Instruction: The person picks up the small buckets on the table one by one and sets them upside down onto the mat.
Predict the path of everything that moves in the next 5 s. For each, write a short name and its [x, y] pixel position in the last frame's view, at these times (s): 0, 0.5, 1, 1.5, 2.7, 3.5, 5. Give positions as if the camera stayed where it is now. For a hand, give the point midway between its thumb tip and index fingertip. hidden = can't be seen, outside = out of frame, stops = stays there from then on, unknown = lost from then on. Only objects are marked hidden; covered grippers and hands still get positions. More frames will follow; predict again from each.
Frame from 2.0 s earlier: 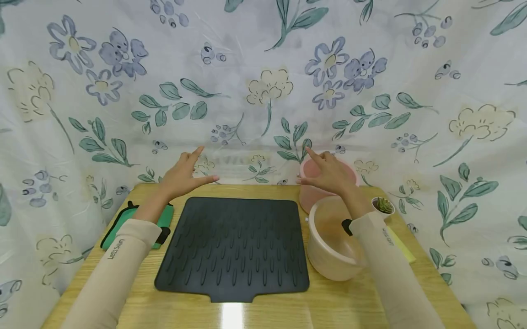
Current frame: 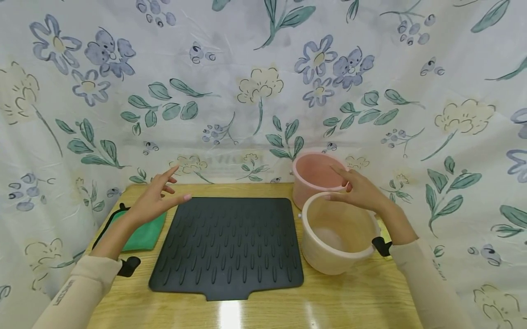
left hand: [178, 179] [172, 188] [169, 199] [167, 207] [164, 231] [160, 245] [160, 262]
right hand: [323, 180] [332, 188] [340, 198] [353, 205] [373, 215] [370, 221] [367, 224]

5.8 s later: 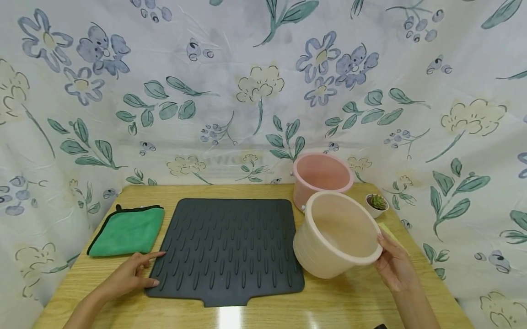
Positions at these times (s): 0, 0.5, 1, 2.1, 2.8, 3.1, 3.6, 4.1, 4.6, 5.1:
cream plastic bucket: hidden hidden [308, 226] [289, 225] [278, 224] [276, 223] [272, 221] [268, 220] [264, 219] [258, 222]
left hand: [156, 267] [157, 267] [157, 267] [157, 268] [159, 263] [160, 251] [166, 232] [175, 224] [189, 224] [197, 221]

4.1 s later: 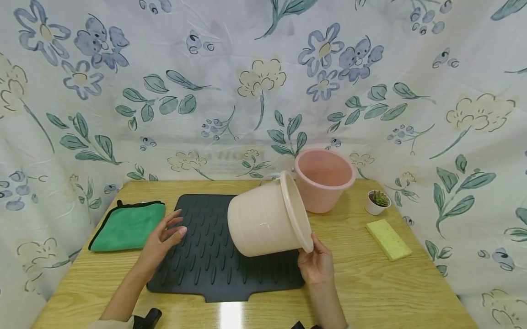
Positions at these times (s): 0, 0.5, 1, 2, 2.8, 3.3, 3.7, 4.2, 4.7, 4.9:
cream plastic bucket: [269, 217] [265, 216] [259, 218] [247, 225] [240, 228] [239, 227] [237, 228] [230, 226] [226, 224] [224, 224]
left hand: [175, 220] [190, 220] [198, 218] [202, 209] unknown
right hand: [306, 233] [300, 233] [296, 235] [281, 240] [275, 242] [274, 240] [272, 240] [271, 236] [273, 235] [276, 235]

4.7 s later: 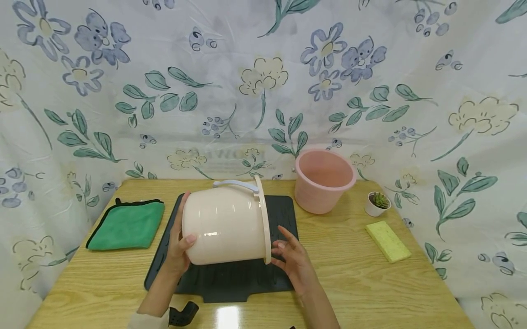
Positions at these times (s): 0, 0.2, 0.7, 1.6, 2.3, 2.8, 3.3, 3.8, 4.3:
cream plastic bucket: [226, 224] [224, 224] [216, 222] [207, 220] [195, 222] [185, 225] [177, 228] [175, 230] [180, 229]
left hand: [186, 210] [183, 210] [177, 216] [187, 225] [179, 229] [173, 232] [166, 236] [168, 237] [178, 230]
right hand: [273, 236] [276, 235] [283, 233] [299, 230] [311, 227] [318, 224] [323, 222] [330, 216] [338, 210]

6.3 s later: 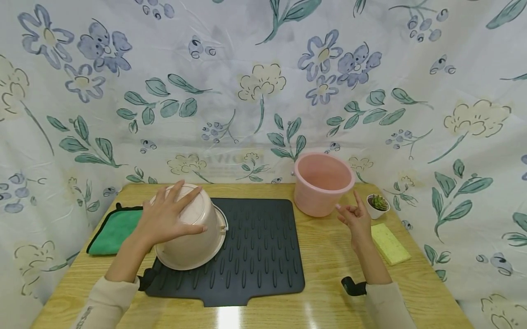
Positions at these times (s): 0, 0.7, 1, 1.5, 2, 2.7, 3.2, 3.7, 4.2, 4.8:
right hand: [342, 197] [345, 191] [346, 189] [346, 187] [344, 185] stops

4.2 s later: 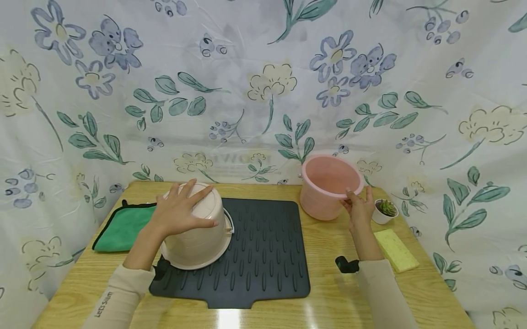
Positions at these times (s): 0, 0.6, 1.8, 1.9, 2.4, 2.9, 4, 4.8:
right hand: [355, 187] [353, 187] [355, 188] [355, 188] [358, 191] [361, 194] [359, 199] [359, 208]

